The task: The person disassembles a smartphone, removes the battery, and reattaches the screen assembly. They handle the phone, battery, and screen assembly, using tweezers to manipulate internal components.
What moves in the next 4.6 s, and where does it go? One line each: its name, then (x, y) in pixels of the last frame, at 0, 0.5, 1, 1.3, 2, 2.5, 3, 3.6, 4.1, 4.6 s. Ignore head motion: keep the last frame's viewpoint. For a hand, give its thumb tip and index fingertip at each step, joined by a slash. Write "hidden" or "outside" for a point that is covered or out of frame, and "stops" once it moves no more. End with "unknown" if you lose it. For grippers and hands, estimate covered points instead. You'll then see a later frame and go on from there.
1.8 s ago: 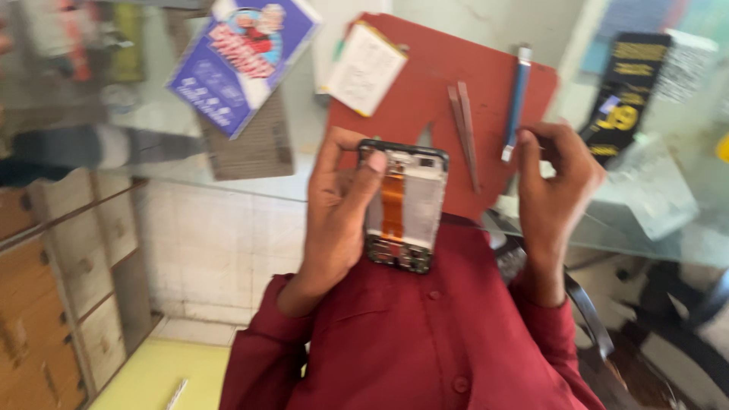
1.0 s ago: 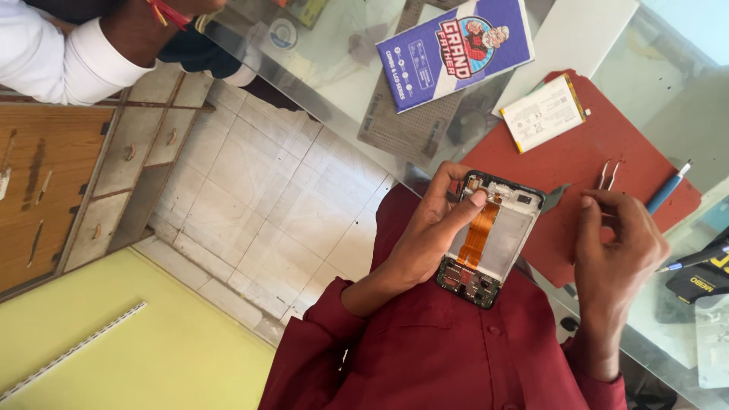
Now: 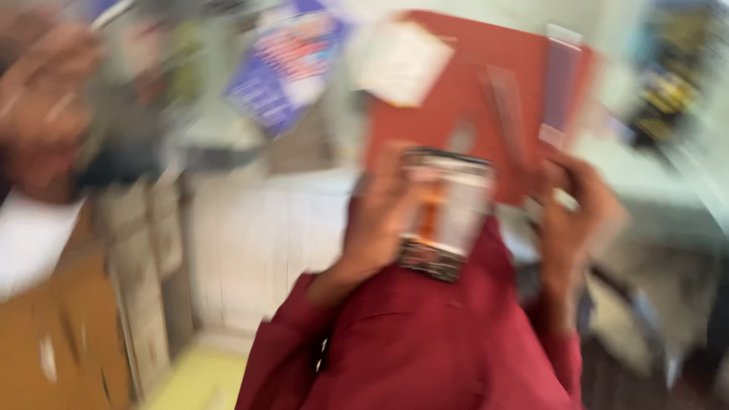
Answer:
opened smartphone chassis with orange flex cable: (444, 214) (442, 193) (416, 203) (385, 204) (331, 172) (341, 161) (325, 309) (327, 401) outside outside
left hand: (426, 178)/(425, 165) (419, 158)/(424, 159) (386, 170)/(391, 147) (359, 168)/(358, 165) (304, 134)/(308, 117) (328, 118)/(336, 101) (294, 293)/(299, 277) (297, 389)/(300, 375) (319, 409)/(322, 391) outside/(335, 403)
right hand: (547, 166)/(555, 161) (546, 118)/(539, 121) (506, 123)/(506, 123) (492, 145)/(497, 141) (439, 173)/(449, 163) (429, 237)/(435, 231) (425, 289)/(423, 286) (432, 311)/(436, 309) (368, 399)/(360, 378) (368, 400)/(357, 370)

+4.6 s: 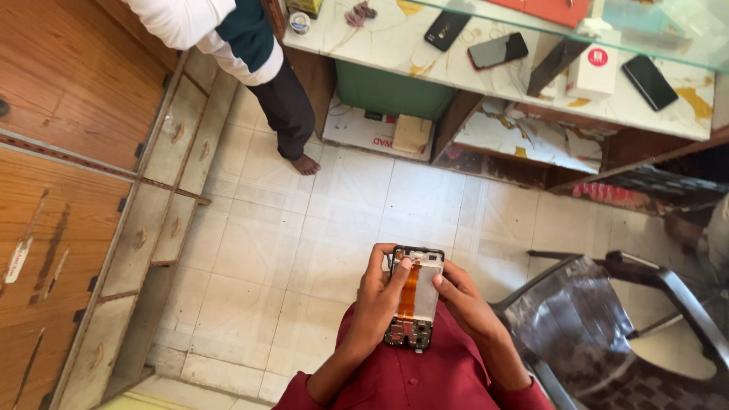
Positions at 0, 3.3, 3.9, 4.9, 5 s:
opened smartphone chassis with orange flex cable: (415, 297) (359, 31) (360, 25) stops
left hand: (408, 259)/(406, 257) (336, 13)/(330, 16) (332, 1)/(330, 5) (334, 11)/(330, 10) (332, 5)/(329, 5)
right hand: (435, 275)/(417, 261) outside outside unknown

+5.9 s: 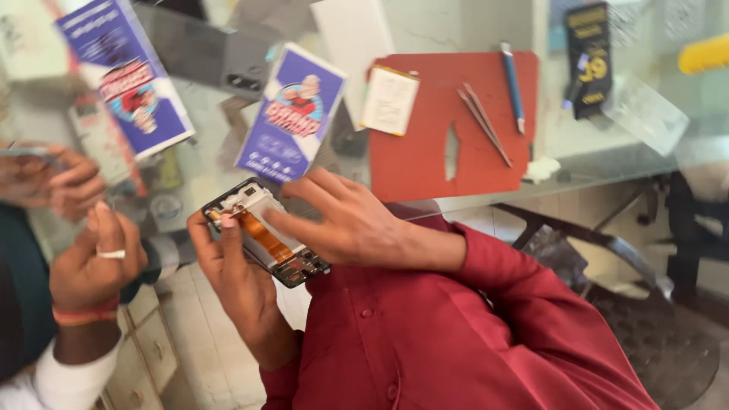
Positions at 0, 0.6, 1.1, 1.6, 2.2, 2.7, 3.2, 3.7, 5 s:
opened smartphone chassis with orange flex cable: (267, 232) (360, 206) (453, 203) (483, 256) (475, 336) (466, 344) (454, 351) (459, 367) (536, 382)
left hand: (227, 218)/(222, 211) (330, 182)/(315, 155) (428, 168)/(426, 160) (469, 226)/(458, 204) (458, 316)/(453, 300) (443, 319)/(443, 309) (438, 325)/(429, 311) (443, 348)/(431, 329) (536, 359)/(526, 342)
right hand: (297, 224)/(266, 205) (411, 220)/(389, 201) (480, 209)/(482, 205) (505, 256)/(501, 243) (498, 321)/(473, 324) (488, 330)/(465, 339) (478, 337)/(448, 350) (485, 346)/(458, 356) (553, 367)/(552, 362)

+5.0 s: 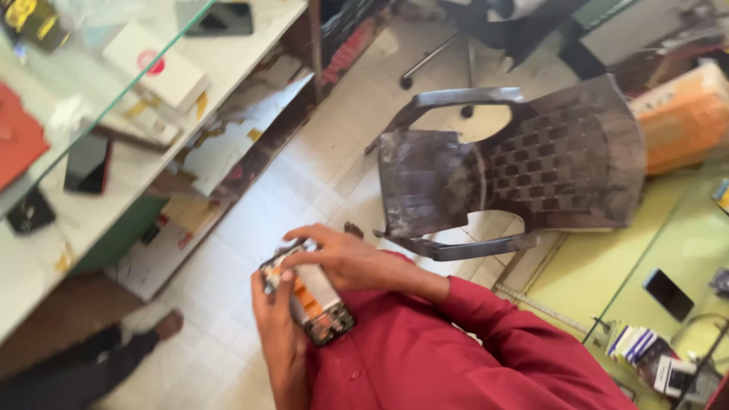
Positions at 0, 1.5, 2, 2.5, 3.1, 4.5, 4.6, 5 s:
opened smartphone chassis with orange flex cable: (308, 293) (278, 240) (185, 276) (61, 304) outside outside outside outside
small green circuit board: hidden (194, 262) (97, 300) outside outside outside outside outside
left hand: (285, 271)/(281, 261) (209, 271)/(176, 263) (105, 307)/(86, 304) outside/(11, 269) outside outside outside outside
right hand: (320, 265)/(287, 264) (285, 241)/(268, 219) (192, 276)/(172, 255) (73, 274)/(65, 269) outside unknown

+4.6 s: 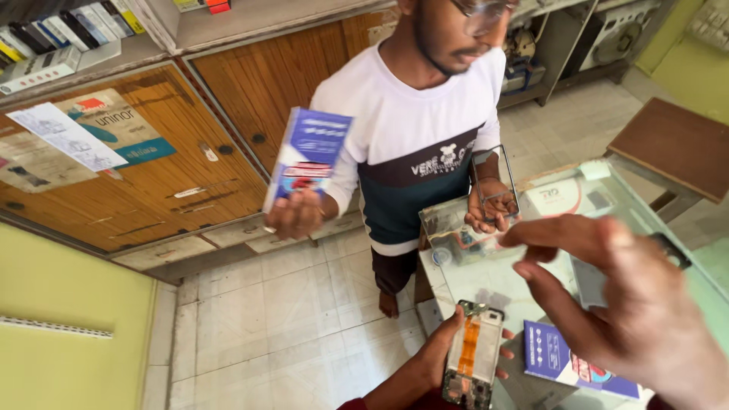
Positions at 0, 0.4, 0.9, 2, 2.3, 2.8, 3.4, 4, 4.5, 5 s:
opened smartphone chassis with orange flex cable: (474, 355) (518, 386) outside outside outside outside outside outside outside outside
small green circuit board: (472, 310) (525, 358) outside outside outside outside outside stops
left hand: (458, 293)/(509, 310) (514, 318)/(565, 358) (584, 398)/outside outside outside outside outside outside outside outside
right hand: (529, 283)/(586, 218) (580, 361)/(574, 318) outside outside outside outside outside outside outside outside

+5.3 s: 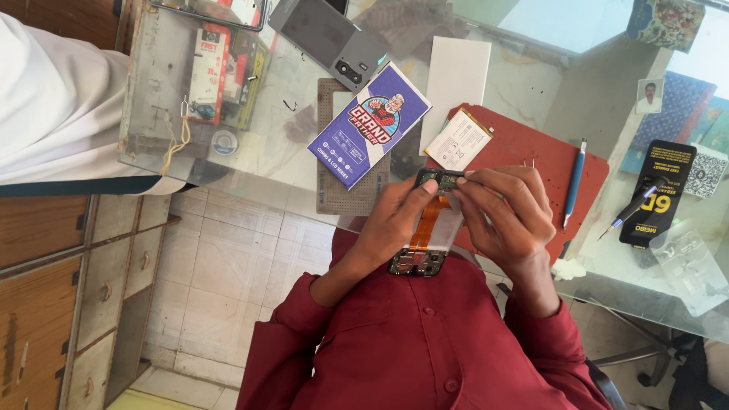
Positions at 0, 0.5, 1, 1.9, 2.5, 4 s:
left hand: (430, 183)/(453, 183) (432, 184)/(454, 182) (429, 184)/(454, 188) (408, 170)/(449, 189) stops
right hand: (462, 186)/(465, 183) (459, 183)/(468, 182) (455, 185)/(470, 182) (453, 183)/(465, 176) (447, 186)/(461, 181) (459, 185)/(454, 181)

